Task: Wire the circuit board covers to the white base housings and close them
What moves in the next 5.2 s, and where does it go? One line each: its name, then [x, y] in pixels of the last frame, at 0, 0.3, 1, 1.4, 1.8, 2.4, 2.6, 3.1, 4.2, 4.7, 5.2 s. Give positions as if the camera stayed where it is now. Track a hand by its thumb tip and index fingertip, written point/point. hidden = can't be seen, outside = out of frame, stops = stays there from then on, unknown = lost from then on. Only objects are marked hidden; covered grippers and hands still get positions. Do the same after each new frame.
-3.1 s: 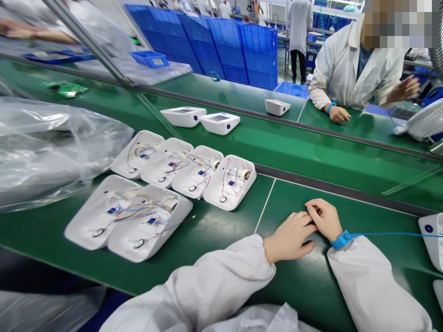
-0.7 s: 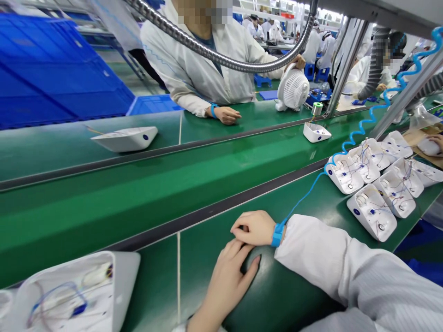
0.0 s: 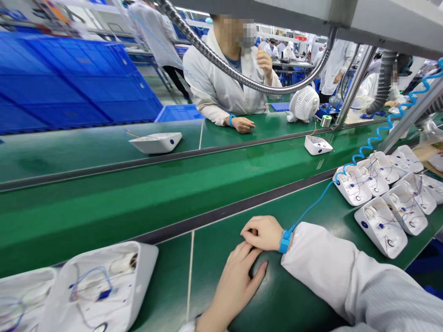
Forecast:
right hand: [244, 234]/[241, 237] [245, 234]/[242, 239] [247, 234]/[243, 238] [247, 234]/[243, 238] [247, 234]/[243, 238] [247, 234]/[243, 239] [247, 234]/[244, 239] [247, 233]/[243, 239] [248, 234]/[243, 238] [248, 234]/[243, 238] [249, 229]/[243, 224]

